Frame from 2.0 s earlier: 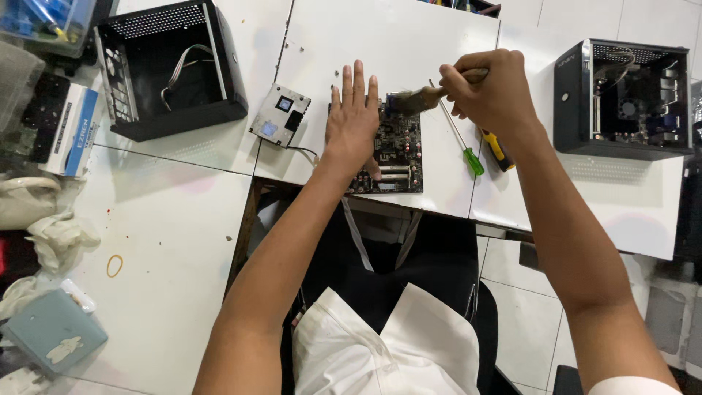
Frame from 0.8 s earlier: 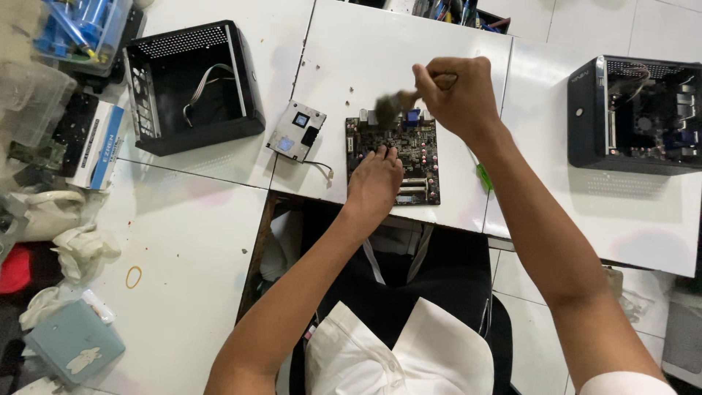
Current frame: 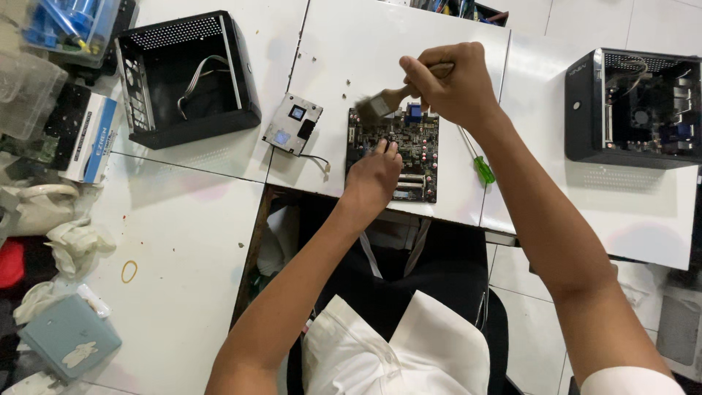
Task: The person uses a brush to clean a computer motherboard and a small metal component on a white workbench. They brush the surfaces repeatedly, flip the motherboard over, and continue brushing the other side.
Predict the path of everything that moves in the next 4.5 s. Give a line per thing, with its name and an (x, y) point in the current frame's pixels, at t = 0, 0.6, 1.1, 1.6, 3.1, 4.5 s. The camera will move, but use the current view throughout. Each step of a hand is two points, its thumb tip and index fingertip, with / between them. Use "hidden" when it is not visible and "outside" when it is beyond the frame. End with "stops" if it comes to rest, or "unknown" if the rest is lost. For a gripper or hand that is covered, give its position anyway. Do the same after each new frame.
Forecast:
black computer motherboard: (393, 156) (396, 158) (396, 159) (398, 159) (402, 159) (408, 159)
wooden-handled paintbrush: (404, 92) (404, 93) (402, 96) (383, 89) (452, 141) (489, 107)
left hand: (374, 176)/(395, 161) (382, 181)/(401, 160) (412, 189)/(402, 160) (427, 195)/(409, 170) (409, 179)/(410, 173) (411, 196)/(407, 178)
right hand: (401, 61)/(409, 87) (400, 55)/(407, 80) (398, 63)/(422, 98) (368, 64)/(403, 91) (450, 122)/(462, 142) (496, 71)/(501, 107)

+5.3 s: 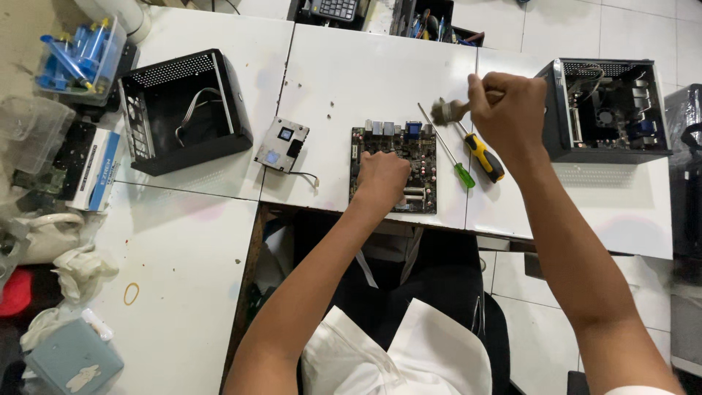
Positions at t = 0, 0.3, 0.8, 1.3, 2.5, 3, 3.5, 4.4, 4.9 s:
black computer motherboard: (393, 169) (391, 173) (393, 169) (387, 170) (381, 114) (367, 128) (367, 139) (376, 148) (377, 154)
wooden-handled paintbrush: (465, 106) (436, 146) (441, 147) (430, 171) (517, 105) (454, 131) (435, 141) (444, 137) (435, 139)
left hand: (403, 199)/(396, 185) (400, 200)/(395, 186) (392, 191)/(389, 195) (391, 199)/(385, 189) (374, 62)/(353, 48) (361, 100)/(326, 70) (353, 101)/(334, 94) (366, 108)/(350, 94) (361, 120)/(345, 113)
right hand: (472, 71)/(471, 102) (429, 134)/(437, 140) (440, 114)/(450, 134) (425, 151)/(430, 159) (551, 98)/(534, 110) (470, 111)/(465, 122) (456, 113)/(448, 129) (451, 143)/(444, 136) (435, 145)/(432, 139)

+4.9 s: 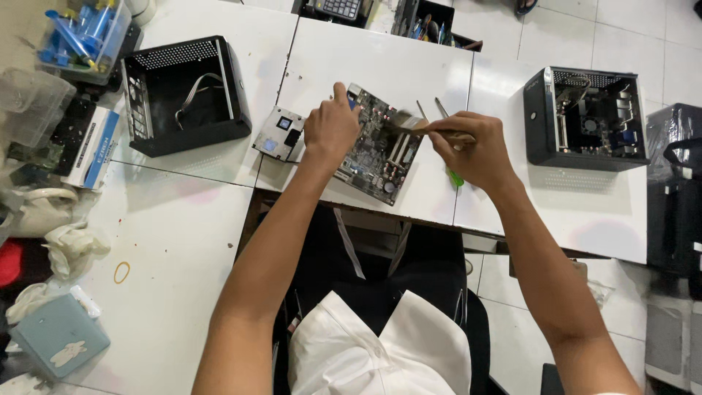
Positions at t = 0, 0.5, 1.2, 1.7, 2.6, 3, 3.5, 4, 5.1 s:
black computer motherboard: (373, 144) (371, 156) (368, 160) (369, 159) (369, 159) (370, 157) (369, 158) (368, 156) (378, 150)
wooden-handled paintbrush: (429, 129) (418, 149) (427, 139) (454, 116) (442, 118) (433, 140) (428, 131) (422, 173) (431, 143)
left hand: (359, 110)/(343, 102) (348, 126)/(334, 114) (374, 140)/(375, 120) (380, 158)/(387, 137) (381, 159)/(389, 135) (381, 157)/(389, 134) (381, 160)/(389, 135) (380, 157)/(388, 134) (387, 168)/(390, 128)
right hand: (429, 135)/(427, 129) (420, 152)/(415, 148) (429, 145)/(428, 137) (457, 109)/(456, 112) (450, 99)/(445, 125) (433, 120)/(437, 137) (431, 106)/(429, 129) (416, 149)/(429, 180) (433, 139)/(431, 137)

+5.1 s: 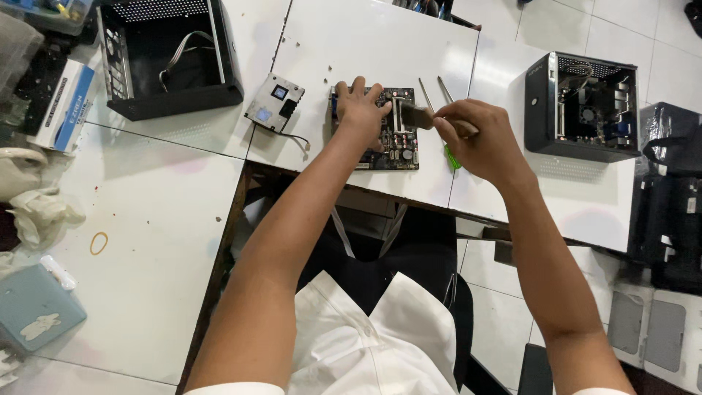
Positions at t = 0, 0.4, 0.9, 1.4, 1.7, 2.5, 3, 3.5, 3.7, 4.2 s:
wooden-handled paintbrush: (435, 121) (419, 124) (407, 107) (404, 130) (401, 138) (416, 142) (414, 115) (410, 128) (410, 140) (410, 131)
right hand: (437, 117)/(435, 115) (411, 113)/(425, 132) (403, 93)/(407, 111) (404, 106)/(402, 115) (397, 116)/(400, 136) (414, 126)/(418, 144) (413, 101)/(415, 118) (408, 105)/(410, 131) (401, 128)/(404, 145) (408, 112)/(405, 125)

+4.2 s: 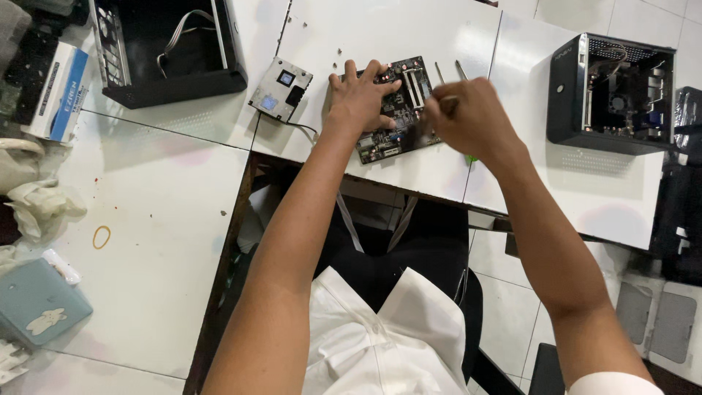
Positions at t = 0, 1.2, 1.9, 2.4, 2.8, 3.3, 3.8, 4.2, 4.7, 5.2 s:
black computer motherboard: (389, 111) (390, 107) (396, 102) (391, 104) (389, 104) (389, 109) (383, 125) stops
wooden-handled paintbrush: (429, 122) (408, 139) (409, 150) (451, 120) (469, 117) (478, 125) (455, 140) (453, 103) (459, 95) (460, 98)
left hand: (396, 126)/(400, 83) (391, 94)/(399, 81) (387, 94)/(398, 79) (384, 96)/(397, 80) (391, 104)/(398, 80) (385, 109)/(394, 91) (386, 150)/(399, 109) (386, 152)/(403, 110) (383, 147)/(396, 118) (381, 145)/(403, 104)
right hand: (428, 101)/(423, 115) (405, 116)/(403, 131) (411, 139)/(403, 154) (463, 105)/(451, 121) (479, 105)/(472, 113) (486, 111)/(483, 121) (460, 127)/(457, 137) (458, 82)/(458, 95) stops

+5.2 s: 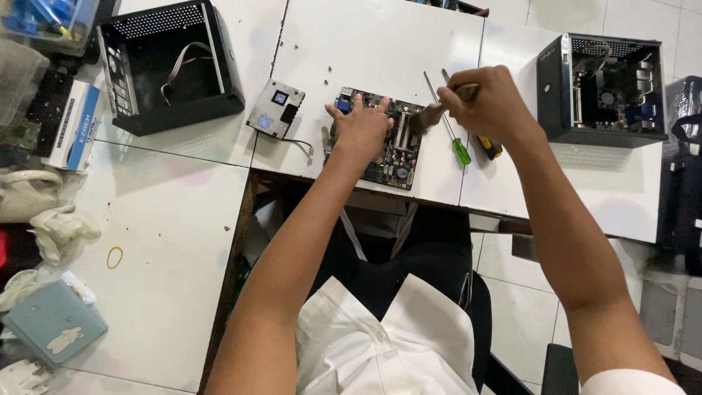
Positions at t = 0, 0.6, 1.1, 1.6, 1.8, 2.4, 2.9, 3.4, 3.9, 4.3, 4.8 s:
black computer motherboard: (374, 138) (375, 139) (375, 136) (370, 134) (370, 133) (359, 135) (359, 134) (361, 134) (362, 133) (364, 133) (366, 126)
wooden-handled paintbrush: (443, 106) (420, 97) (431, 93) (477, 92) (469, 111) (434, 128) (442, 107) (421, 127) (433, 157) (412, 107) (455, 117)
left hand: (374, 156)/(393, 116) (371, 153)/(393, 119) (370, 136)/(396, 122) (417, 151)/(397, 117) (408, 169)/(405, 136) (389, 176)/(378, 119) (387, 177)/(378, 121) (388, 175)/(379, 119) (390, 177)/(381, 121) (390, 176)/(382, 120) (397, 156)/(388, 118)
right hand: (440, 90)/(443, 101) (419, 74)/(421, 86) (424, 74)/(433, 92) (481, 78)/(481, 87) (475, 98)/(475, 107) (434, 119)/(436, 125) (446, 91)/(447, 105) (421, 117)/(424, 130) (424, 136)/(433, 155) (412, 96)/(413, 107) (456, 108)/(454, 112)

